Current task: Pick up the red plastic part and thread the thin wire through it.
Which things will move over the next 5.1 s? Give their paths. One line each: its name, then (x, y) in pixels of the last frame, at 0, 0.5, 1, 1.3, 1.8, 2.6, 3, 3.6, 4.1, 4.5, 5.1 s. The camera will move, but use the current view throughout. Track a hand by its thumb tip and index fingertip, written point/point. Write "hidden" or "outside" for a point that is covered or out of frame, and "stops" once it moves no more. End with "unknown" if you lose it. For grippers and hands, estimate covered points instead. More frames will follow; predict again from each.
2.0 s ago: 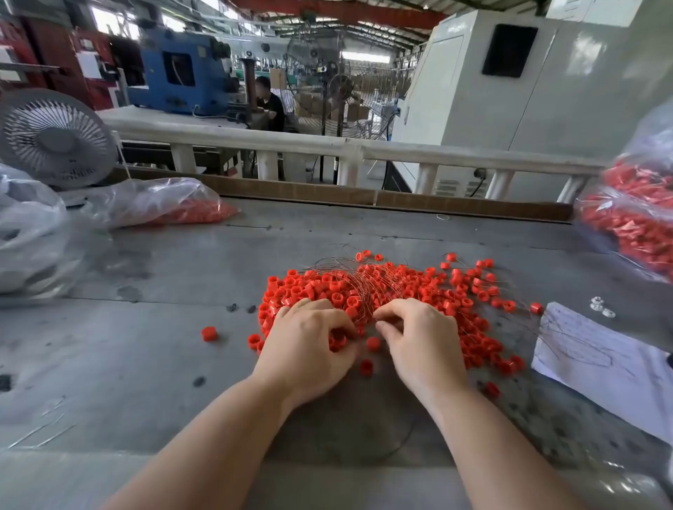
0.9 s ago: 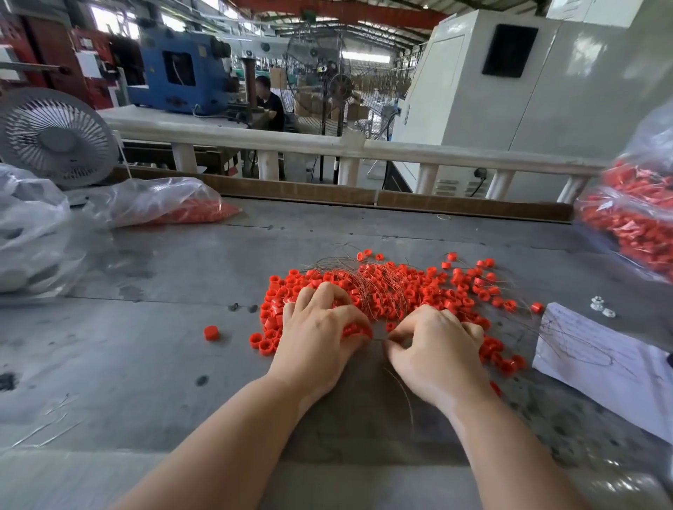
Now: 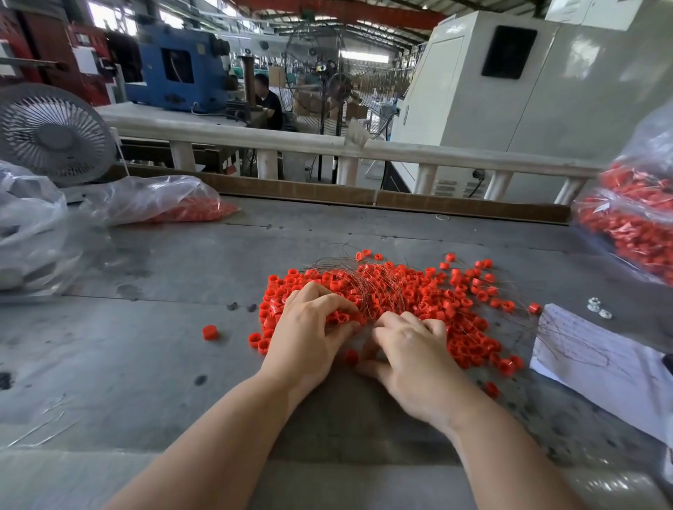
small red plastic cap: hidden hidden (348, 304) (343, 299) (346, 289) (349, 281) stops
thin copper wire: (370, 355) (384, 355) (387, 366) (384, 362) (373, 324) (370, 309) (372, 311) (373, 310) (370, 310) stops
left hand: (357, 316)/(357, 301) (356, 315)/(357, 299) (352, 309)/(355, 300) (348, 301)/(351, 284) (346, 292)/(350, 283) (345, 285)/(357, 273) (345, 289)/(358, 272) (346, 291)/(357, 276) (348, 293)/(359, 271) (349, 293)/(358, 273) (350, 298)/(356, 276)
right hand: (352, 349)/(354, 345) (377, 322)/(379, 319) (383, 311)/(381, 310) (384, 307)/(377, 302) (381, 278)/(370, 280) (374, 280)/(366, 284) (377, 279)/(369, 282) (376, 281)/(368, 281) (375, 282)/(366, 283) (373, 283)/(364, 284) (370, 287)/(361, 287)

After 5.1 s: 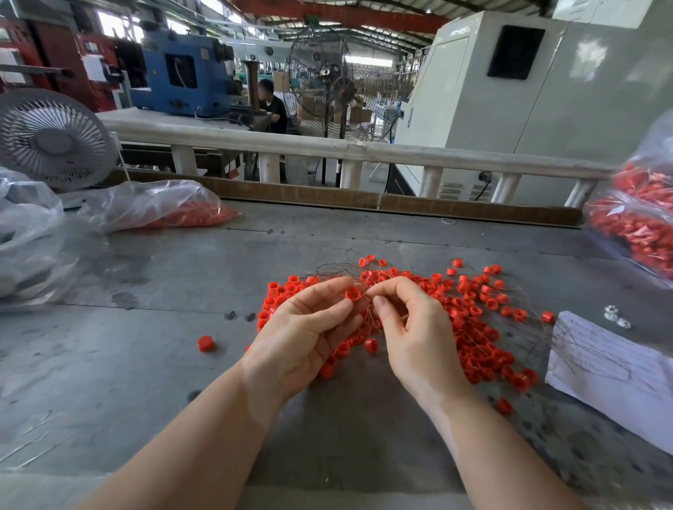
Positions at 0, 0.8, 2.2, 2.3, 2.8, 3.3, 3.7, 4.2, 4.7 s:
thin copper wire: (371, 319) (371, 320) (373, 320) (373, 321) (372, 319) (371, 321) (367, 326) (375, 362) (375, 362)
right hand: (375, 296)/(365, 297) (373, 299)/(363, 299) (376, 300)/(365, 301) (376, 300)/(365, 299) (375, 301)/(362, 301) (369, 302)/(357, 300) (361, 310)/(350, 301) (352, 316)/(346, 314) (352, 317)/(346, 314)

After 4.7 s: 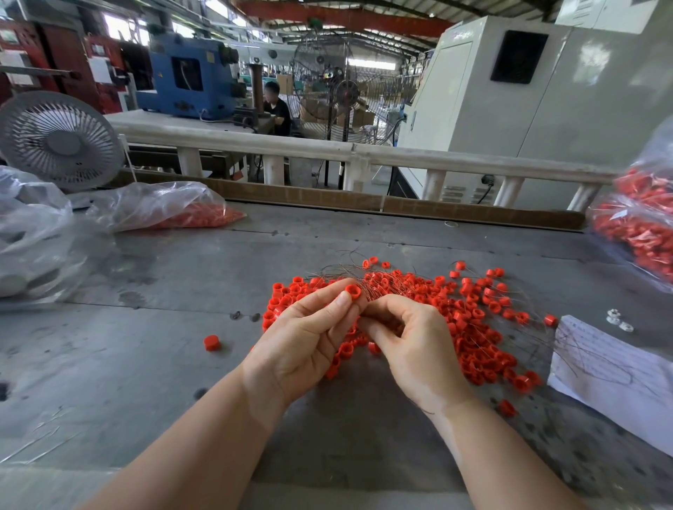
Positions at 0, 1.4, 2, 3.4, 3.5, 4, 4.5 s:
small red plastic cap: (353, 291) (350, 294) (353, 294) (362, 302) stops
thin copper wire: (379, 363) (393, 380) (397, 377) (405, 342) (405, 342) (429, 336) (430, 334)
left hand: (349, 300)/(361, 282) (350, 302)/(358, 284) (350, 304)/(361, 285) (357, 312)/(367, 296) (357, 312)/(371, 297) stops
right hand: (356, 318)/(350, 315) (388, 324)/(390, 321) (394, 307)/(398, 315) (365, 308)/(367, 309) (365, 309)/(367, 311) (368, 309)/(371, 313) (368, 309)/(372, 314)

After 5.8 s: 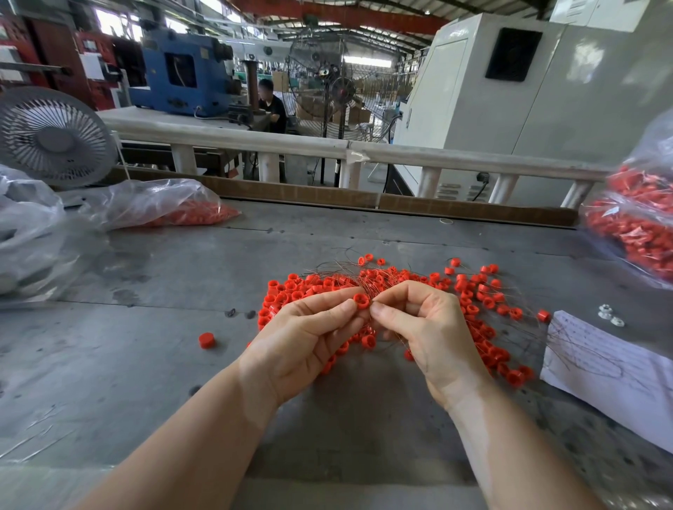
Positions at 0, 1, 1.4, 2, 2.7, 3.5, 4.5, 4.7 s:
thin copper wire: (400, 331) (428, 326) (419, 329) (415, 329) (405, 330) (392, 333) (397, 338) (390, 330)

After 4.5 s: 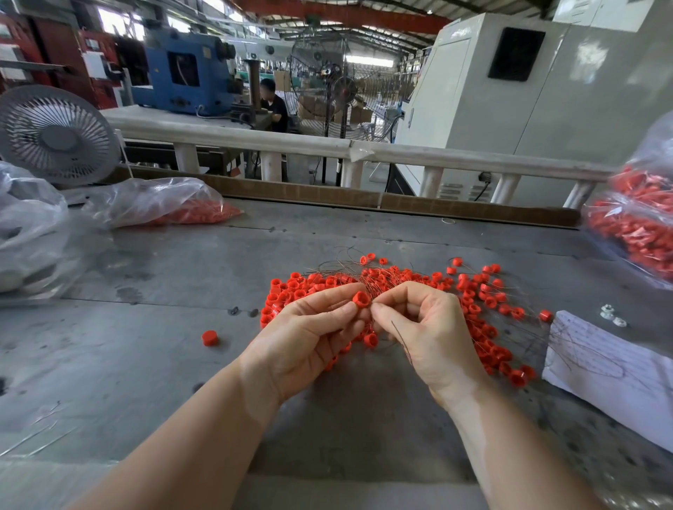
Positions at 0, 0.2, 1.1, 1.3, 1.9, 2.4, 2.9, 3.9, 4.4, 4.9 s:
thin copper wire: (400, 336) (393, 328) (403, 330) (402, 330) (423, 332) (432, 331) (423, 347) (400, 341) (402, 372) (387, 334)

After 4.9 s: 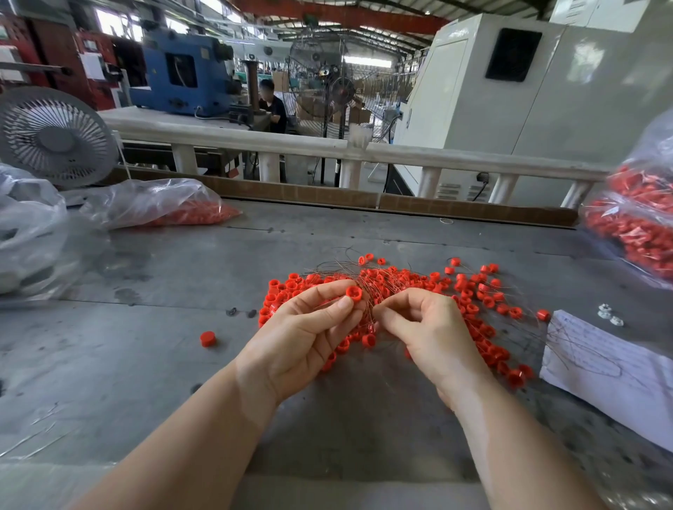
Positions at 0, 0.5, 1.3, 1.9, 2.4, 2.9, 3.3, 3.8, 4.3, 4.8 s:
thin copper wire: (385, 334) (407, 379) (392, 371) (392, 374) (386, 375) (374, 315) (372, 313) (373, 311) (371, 303) (370, 303)
right hand: (369, 308)/(374, 315) (389, 349)/(399, 344) (373, 304)/(379, 297) (364, 311)/(368, 303) (356, 317)/(356, 320) (369, 311)/(368, 311) (374, 308)/(369, 309) stops

